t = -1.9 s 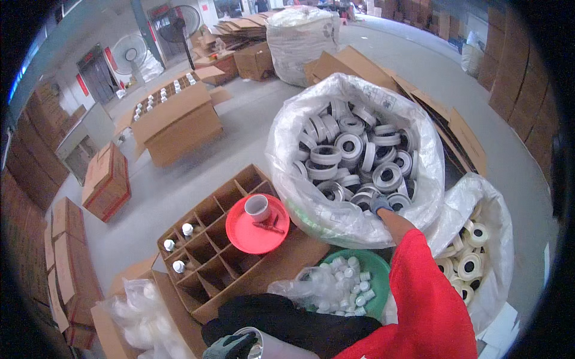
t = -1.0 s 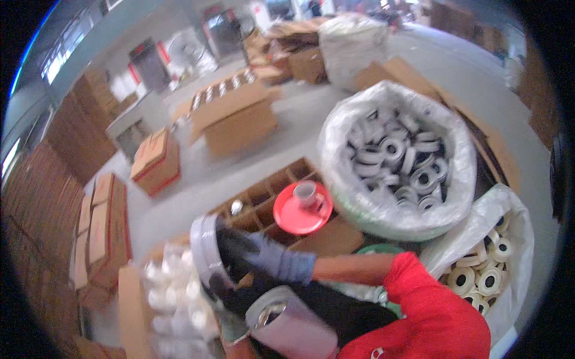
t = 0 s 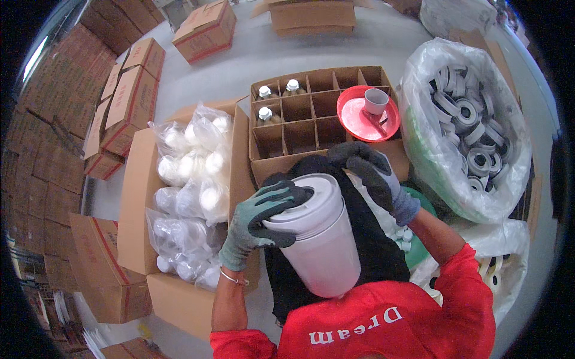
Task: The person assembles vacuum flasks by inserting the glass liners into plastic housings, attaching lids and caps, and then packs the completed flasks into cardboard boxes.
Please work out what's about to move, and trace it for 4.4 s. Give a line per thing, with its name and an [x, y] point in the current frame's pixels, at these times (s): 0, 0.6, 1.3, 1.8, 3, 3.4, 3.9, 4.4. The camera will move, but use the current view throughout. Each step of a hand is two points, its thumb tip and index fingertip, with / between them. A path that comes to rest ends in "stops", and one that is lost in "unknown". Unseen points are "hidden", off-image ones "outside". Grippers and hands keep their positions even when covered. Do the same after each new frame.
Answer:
lavender flask housing with handle: [320, 246] [321, 256] [347, 275] [348, 275] [357, 219] [360, 213] [345, 233] [354, 243]
gray round flask base with black center: [304, 205] [306, 222] [395, 256] [392, 254] [401, 202] [402, 195] [397, 204] [410, 217]
left hand: [295, 236]/[294, 191] [288, 237]/[293, 201] [316, 256]/[320, 252] [308, 259]/[313, 256] [308, 235]/[315, 218] [324, 230]/[327, 216] [299, 236]/[303, 220] [303, 237]/[309, 225]
right hand: [347, 166]/[337, 154] [334, 237]/[311, 205] [393, 280]/[389, 223] [394, 279]/[388, 217] [397, 177]/[377, 165] [393, 158]/[377, 157] [412, 193]/[403, 149] [422, 256]/[389, 185]

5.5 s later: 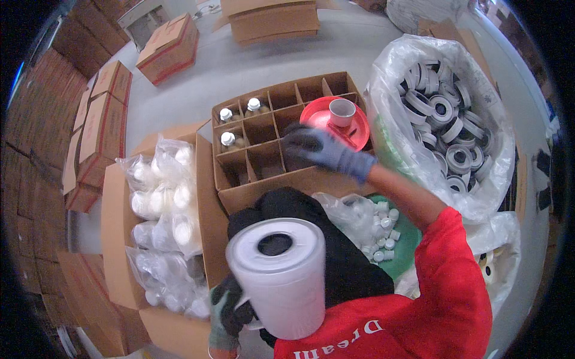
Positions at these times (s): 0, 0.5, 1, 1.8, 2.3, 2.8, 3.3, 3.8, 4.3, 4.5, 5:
lavender flask housing with handle: [283, 287] [216, 208] [214, 215] [314, 282] [320, 292] [334, 286] [319, 273] [299, 293] stops
gray round flask base with black center: [275, 247] [161, 211] [142, 220] [318, 248] [338, 276] [364, 264] [361, 255] hidden hidden hidden hidden
lavender cup cap: [341, 112] [321, 161] [308, 228] hidden hidden hidden hidden [266, 253] stops
red pronged wrench: [345, 134] [345, 134] [345, 134] [332, 132] [330, 235] [360, 254] [393, 160] [360, 111] [350, 125] [343, 135] [343, 135]
clear plastic bag: hidden hidden hidden hidden hidden hidden hidden [174, 310] [175, 296] [176, 258] [205, 176]
left hand: [237, 295]/[235, 278] [242, 243]/[235, 239] [232, 249]/[214, 248] [267, 285]/[268, 274] [280, 273]/[282, 254] [302, 291]/[299, 270] [282, 294]/[279, 261] [245, 310]/[237, 296] [149, 279]/[156, 273] [132, 204]/[153, 186] [211, 202]/[208, 188]
right hand: [290, 156]/[285, 145] [332, 165]/[330, 125] [315, 250]/[311, 209] [332, 137]/[336, 133] [381, 283]/[360, 286] [364, 277]/[357, 259] [384, 145]/[373, 138] [362, 105]/[365, 101] [280, 146]/[275, 141] [197, 207]/[190, 203] [244, 157]/[225, 155]

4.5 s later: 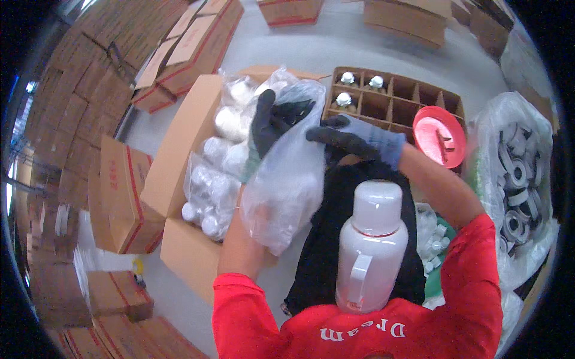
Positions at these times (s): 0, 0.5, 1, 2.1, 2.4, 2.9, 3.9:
lavender flask housing with handle: [370, 265] [370, 265] [378, 260] [225, 212] [251, 204] stops
lavender cup cap: [377, 206] [377, 206] [390, 215] [182, 237] [252, 196] stops
clear plastic bag: [286, 175] [339, 116] [363, 221] [211, 218] [246, 198] stops
lavender flask housing with handle: hidden [259, 236] [259, 236] [251, 236] [249, 236] [247, 242] [251, 232]
lavender cup cap: hidden [247, 242] [247, 242] [242, 239] [240, 238] [229, 240] [453, 134]
left hand: [260, 103]/[293, 98] [331, 143]/[331, 131] [329, 316]/[344, 298] [231, 245]/[234, 239] [264, 225]/[262, 227] [240, 249]/[218, 229] [259, 243]/[228, 229]
right hand: [327, 138]/[315, 133] [369, 121]/[358, 110] [406, 256]/[407, 244] [340, 236]/[341, 226] [344, 230]/[345, 222] [344, 230]/[341, 221] [452, 146]/[459, 132]

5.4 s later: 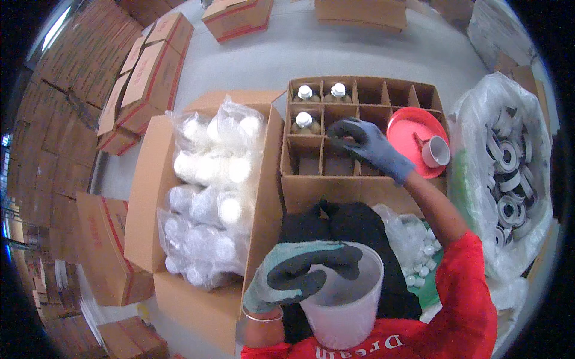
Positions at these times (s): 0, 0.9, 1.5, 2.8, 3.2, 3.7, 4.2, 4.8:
lavender flask housing with handle: [341, 301] [350, 300] [305, 332] [340, 292] [348, 304] [351, 303] [351, 303] [359, 318]
silvered glass liner: [305, 123] [321, 164] [257, 308] [334, 284] [354, 290] [364, 302] stops
gray round flask base with black center: hidden hidden hidden hidden [485, 186] [510, 174] [346, 270] [356, 288]
left hand: [326, 271]/[345, 241] [258, 149]/[292, 131] [262, 322]/[255, 295] [324, 295]/[324, 250] [330, 290]/[336, 265] [348, 254]/[354, 218] [335, 301]/[342, 249] [347, 315]/[347, 272]
right hand: [341, 144]/[337, 131] [379, 231]/[357, 223] outside/[355, 345] [383, 311]/[381, 292] [488, 186]/[497, 180] [509, 192]/[515, 184] [405, 230]/[399, 211] [364, 276]/[342, 261]

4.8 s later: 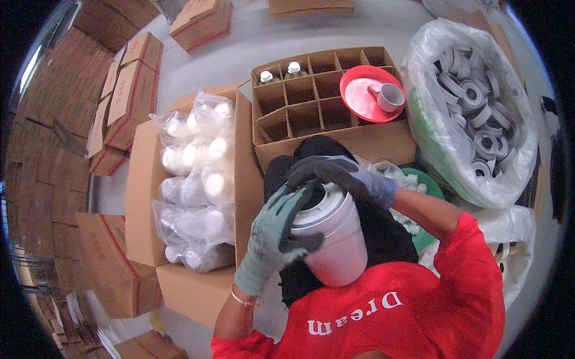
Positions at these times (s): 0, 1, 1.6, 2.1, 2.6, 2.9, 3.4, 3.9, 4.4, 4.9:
lavender flask housing with handle: [334, 241] [338, 249] [338, 249] [334, 246] [329, 252] [366, 260] [367, 234] [390, 211] [400, 201] [385, 210]
gray round flask base with black center: [319, 205] [267, 139] [314, 150] [321, 210] [322, 211] [414, 229] [401, 206] [412, 188] [419, 182] [408, 176]
left hand: [320, 238]/[306, 192] [279, 189]/[259, 168] [318, 200]/[282, 148] [306, 252]/[306, 190] [302, 224]/[286, 186] [324, 245]/[319, 223] [312, 227]/[311, 216] [323, 221]/[322, 209] [325, 215]/[331, 200] [330, 227]/[330, 218]
right hand: [320, 188]/[299, 182] [304, 177]/[292, 135] [329, 161]/[311, 145] [329, 182]/[312, 175] [357, 244]/[333, 213] [409, 226]/[402, 197] [402, 192]/[386, 166] [401, 190]/[387, 154] [402, 191]/[397, 154] [399, 169]/[384, 149]

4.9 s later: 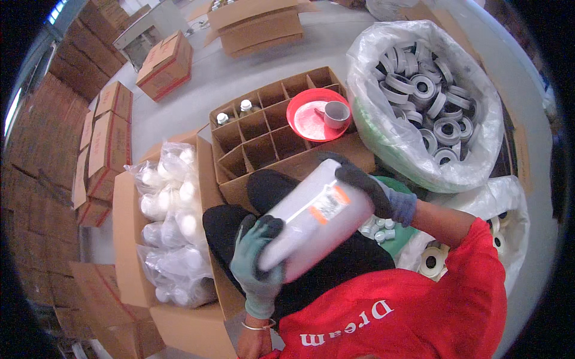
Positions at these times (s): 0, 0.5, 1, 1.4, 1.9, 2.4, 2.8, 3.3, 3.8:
red pronged wrench: [320, 113] [320, 113] [320, 113] [320, 113] [320, 113] [318, 112] [308, 145] [351, 273] [309, 96]
lavender flask housing with handle: [310, 220] [309, 243] [227, 222] [208, 197] [200, 200] [292, 249] [301, 258] [317, 280] [285, 231]
lavender cup cap: [336, 114] [336, 114] [336, 109] [270, 163] [294, 195] hidden hidden hidden hidden
gray round flask base with black center: [352, 184] [301, 186] [165, 198] [162, 204] [128, 193] [288, 218] [302, 229] [326, 268] [324, 202]
left hand: [279, 244]/[277, 236] [268, 262]/[261, 247] [221, 268]/[209, 251] [231, 223]/[230, 227] [234, 227]/[213, 215] [245, 259]/[244, 250] [254, 253]/[253, 244] [279, 254]/[286, 240] [242, 250]/[240, 220]
right hand: [338, 179]/[325, 163] [327, 226]/[286, 186] [326, 132]/[323, 117] [293, 149]/[274, 132] [298, 192]/[289, 170] [322, 117]/[321, 109] [315, 157]/[300, 156] [349, 255]/[327, 253] [310, 104]/[311, 106]

